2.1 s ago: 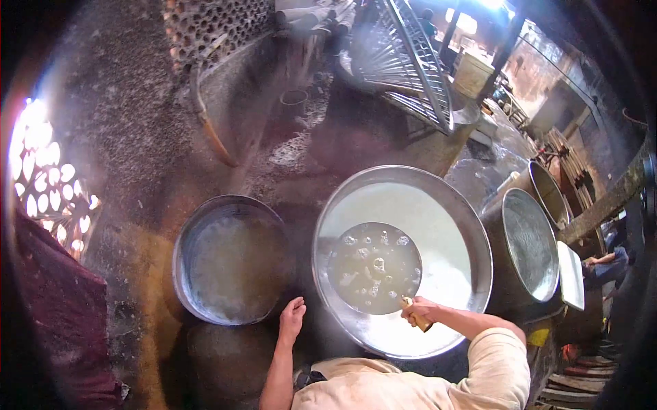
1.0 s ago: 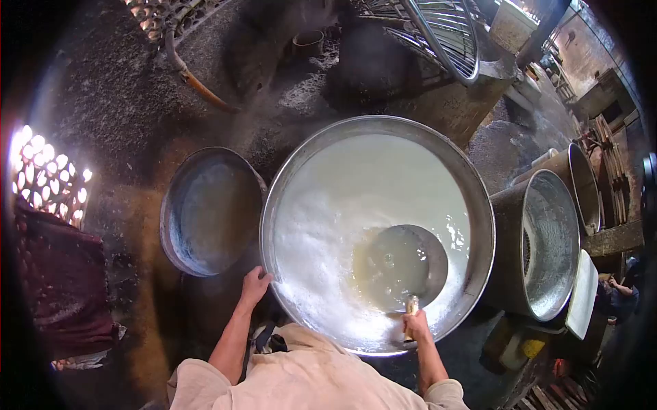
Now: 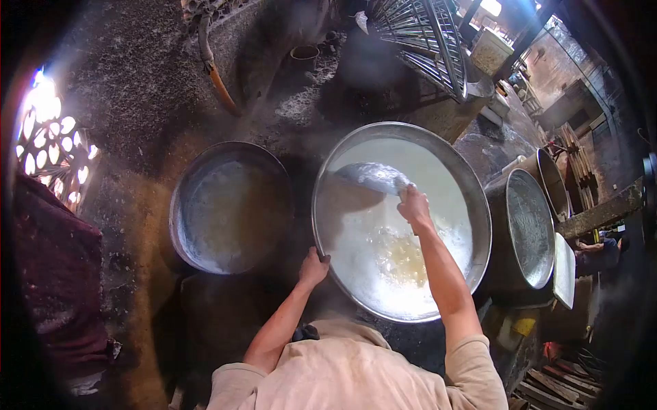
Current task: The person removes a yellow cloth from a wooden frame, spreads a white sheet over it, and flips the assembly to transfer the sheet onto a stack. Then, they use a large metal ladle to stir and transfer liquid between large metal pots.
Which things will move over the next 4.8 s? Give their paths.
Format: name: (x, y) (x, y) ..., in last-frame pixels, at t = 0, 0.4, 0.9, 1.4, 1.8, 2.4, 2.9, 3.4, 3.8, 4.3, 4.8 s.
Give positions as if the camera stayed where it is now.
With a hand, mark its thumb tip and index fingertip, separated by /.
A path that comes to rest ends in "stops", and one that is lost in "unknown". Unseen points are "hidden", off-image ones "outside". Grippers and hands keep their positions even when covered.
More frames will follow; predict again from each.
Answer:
large metal ladle with wooden handle: (376, 179) (371, 223) (403, 275) (456, 280) (462, 229) (404, 256) (368, 256) (363, 193) (373, 235) (418, 279) (468, 251)
left hand: (329, 255)/(317, 249) (330, 255)/(317, 249) (329, 255)/(317, 249) (326, 254)/(317, 251) (334, 271)/(315, 260) (330, 266)/(313, 256) (320, 244)/(311, 233) (321, 243)/(313, 232) (321, 243)/(310, 232) (321, 243)/(313, 233) (326, 257)/(320, 248)
right hand: (405, 200)/(409, 187) (399, 235)/(401, 227) (423, 286)/(426, 280) (488, 295)/(490, 284) (477, 255)/(482, 244) (424, 278)/(427, 269) (397, 290)/(401, 280) (396, 213)/(398, 203) (402, 247)/(403, 238) (439, 292)/(441, 284) (494, 274)/(496, 264)

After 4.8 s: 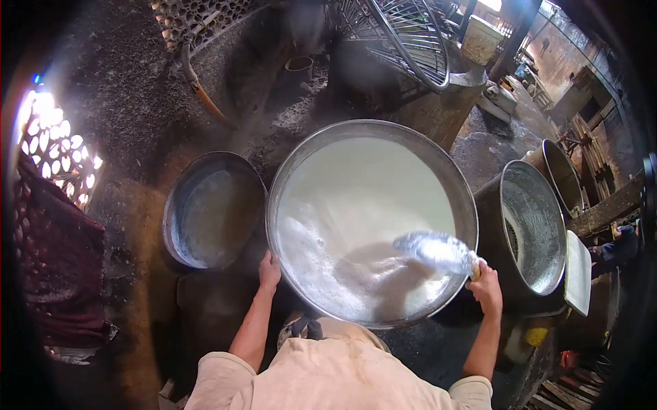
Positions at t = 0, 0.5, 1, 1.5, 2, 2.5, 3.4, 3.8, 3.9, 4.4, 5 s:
large metal ladle with wooden handle: (436, 251) (401, 245) (341, 263) (315, 239) (324, 215) (362, 270) (433, 229) (389, 249) (377, 255) (329, 267) (318, 187)
right hand: (470, 279)/(472, 267) (421, 272)/(427, 262) (363, 292)/(370, 286) (347, 276)/(355, 262) (354, 231)/(358, 220) (383, 286)/(388, 278) (455, 263)/(459, 253) (410, 275)/(415, 266) (399, 279)/(404, 270) (351, 299)/(358, 292) (350, 215)/(355, 201)

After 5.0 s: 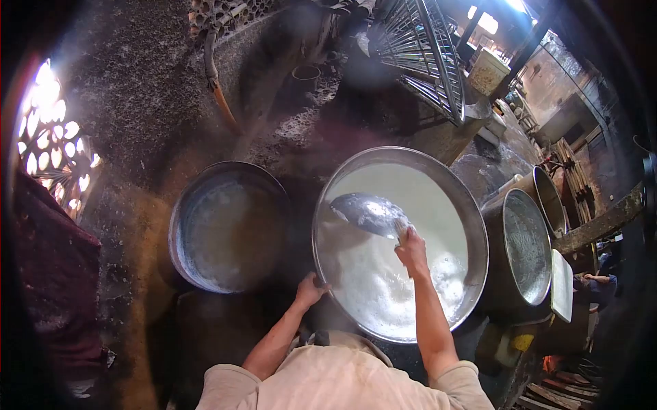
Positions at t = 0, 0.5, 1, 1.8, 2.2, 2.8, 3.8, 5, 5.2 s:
large metal ladle with wooden handle: (370, 215) (375, 264) (409, 305) (452, 257) (411, 276) (369, 292) (378, 261) (462, 261) (443, 259)
right hand: (402, 244)/(405, 231) (401, 278)/(403, 270) (434, 319)/(436, 310) (467, 282)/(470, 275) (429, 299)/(432, 291) (394, 323)/(398, 314) (406, 274)/(407, 266) (477, 291)/(482, 279) (456, 285)/(461, 275)

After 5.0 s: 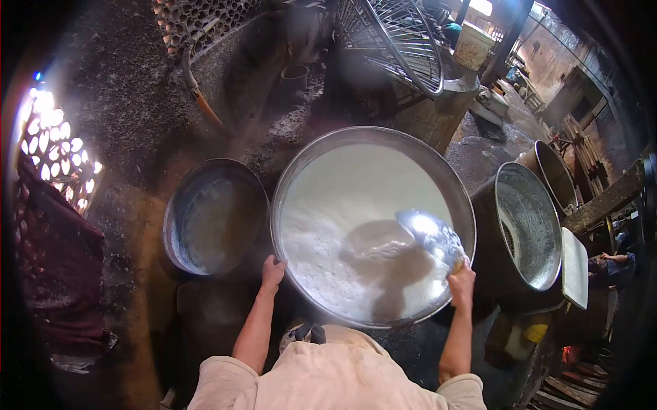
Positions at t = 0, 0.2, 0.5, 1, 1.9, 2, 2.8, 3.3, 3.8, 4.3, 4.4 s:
large metal ladle with wooden handle: (432, 237) (415, 237) (381, 255) (335, 271) (329, 218) (335, 229) (391, 292) (435, 236) (381, 256) (336, 271) (330, 272)
right hand: (453, 272)/(460, 258) (431, 266)/(438, 254) (401, 281)/(407, 272) (359, 300)/(366, 293) (363, 232)/(365, 222) (368, 242)/(369, 233) (426, 308)/(428, 297) (459, 268)/(464, 256) (403, 281)/(407, 272) (361, 300)/(367, 293) (356, 302)/(362, 294)

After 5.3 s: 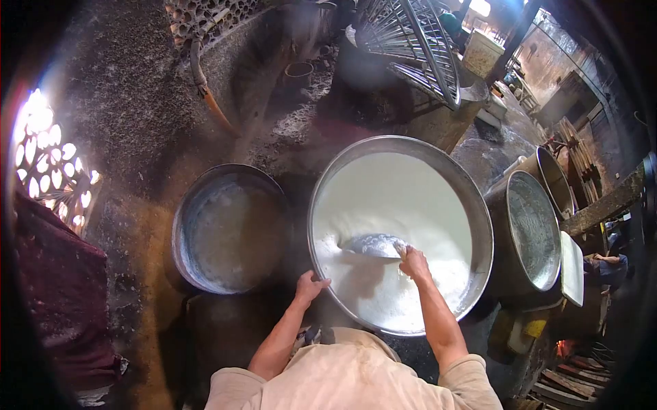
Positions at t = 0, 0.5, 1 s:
large metal ladle with wooden handle: (374, 246) (407, 290) (447, 300)
right hand: (406, 259)/(407, 250) (429, 304)/(430, 295) (481, 315)/(482, 302)

